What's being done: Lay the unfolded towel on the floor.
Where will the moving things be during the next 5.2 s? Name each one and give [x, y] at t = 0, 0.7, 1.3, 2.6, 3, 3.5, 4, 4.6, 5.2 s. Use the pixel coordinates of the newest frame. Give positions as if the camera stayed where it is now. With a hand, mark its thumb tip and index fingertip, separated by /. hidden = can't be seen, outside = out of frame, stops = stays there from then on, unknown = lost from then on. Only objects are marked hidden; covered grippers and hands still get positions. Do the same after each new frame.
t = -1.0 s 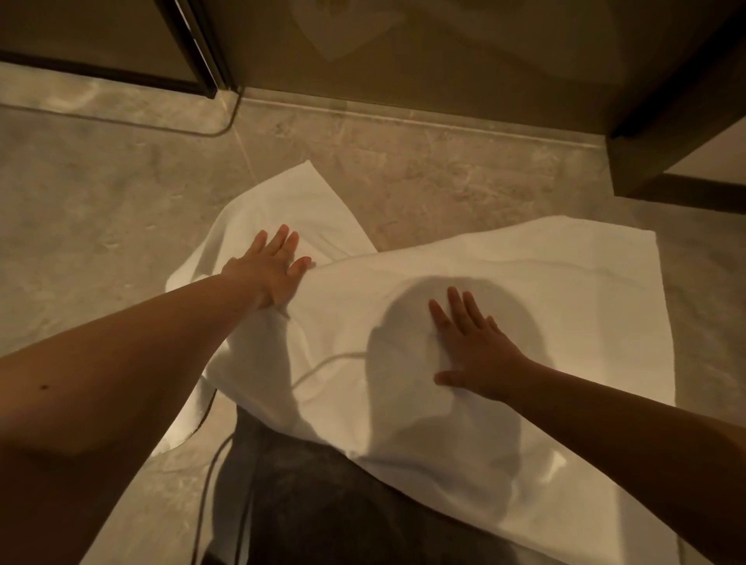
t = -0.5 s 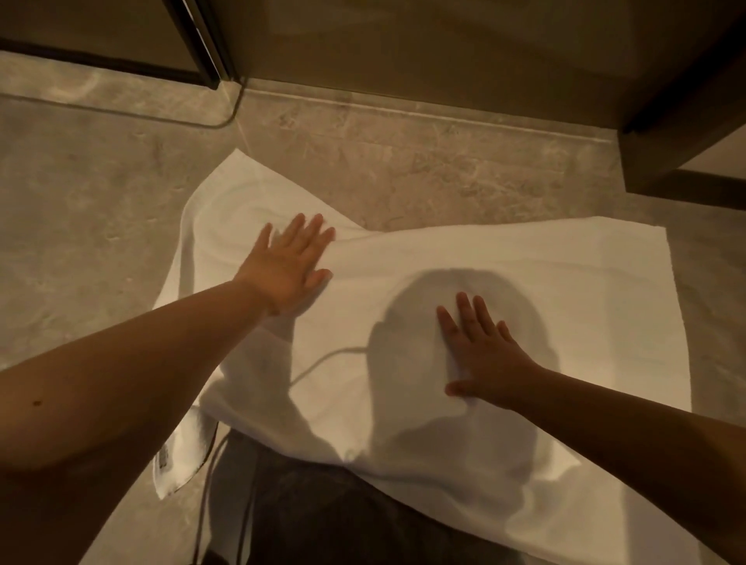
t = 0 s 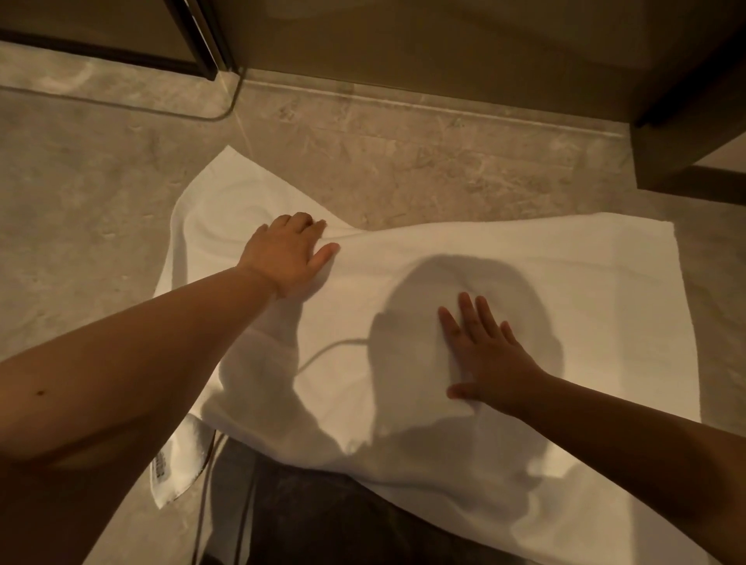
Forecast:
white towel: [420, 338] [412, 325] [411, 325] [431, 311] [441, 315] [409, 306] [405, 313] [429, 334] [414, 317]
left hand: [332, 243]/[321, 219] [319, 203]/[301, 181] [353, 254]/[344, 203] [414, 301]/[403, 245] [338, 309]/[333, 255] [232, 353]/[225, 291] [208, 407]/[211, 352] [207, 460]/[204, 355] [384, 425]/[405, 363]
right hand: [444, 388]/[445, 303] [445, 395]/[446, 309] [443, 392]/[446, 306] [496, 345]/[540, 275] [398, 353]/[418, 267] [303, 368]/[302, 277] [263, 415]/[267, 344] [321, 416]/[334, 348] [430, 422]/[461, 370]

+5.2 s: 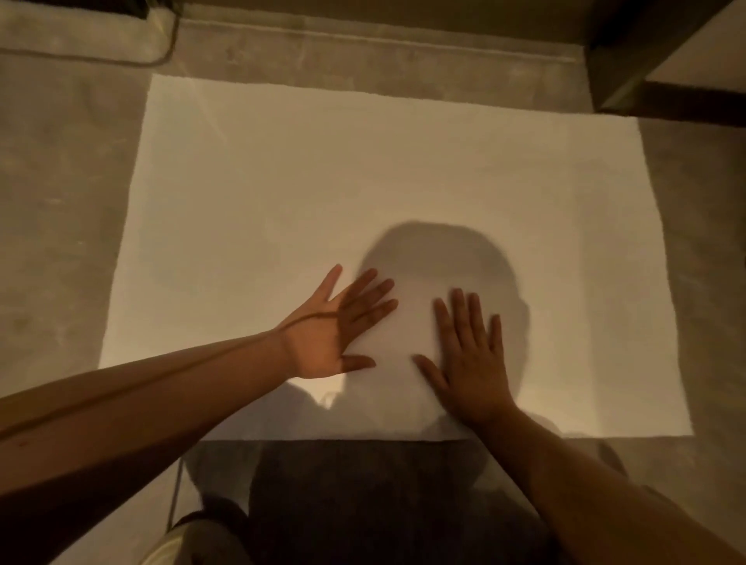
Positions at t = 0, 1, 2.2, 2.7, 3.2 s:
white towel: [394, 254] [409, 262] [409, 258] [405, 251] [400, 251]
left hand: [374, 358]/[389, 299] [349, 276]/[331, 219] [282, 256]/[250, 199] [333, 271]/[324, 213] [330, 270]/[319, 212]
right hand: [417, 352]/[443, 301] [458, 276]/[496, 235] [420, 257]/[456, 219] [422, 245]/[451, 200] [418, 242]/[448, 198]

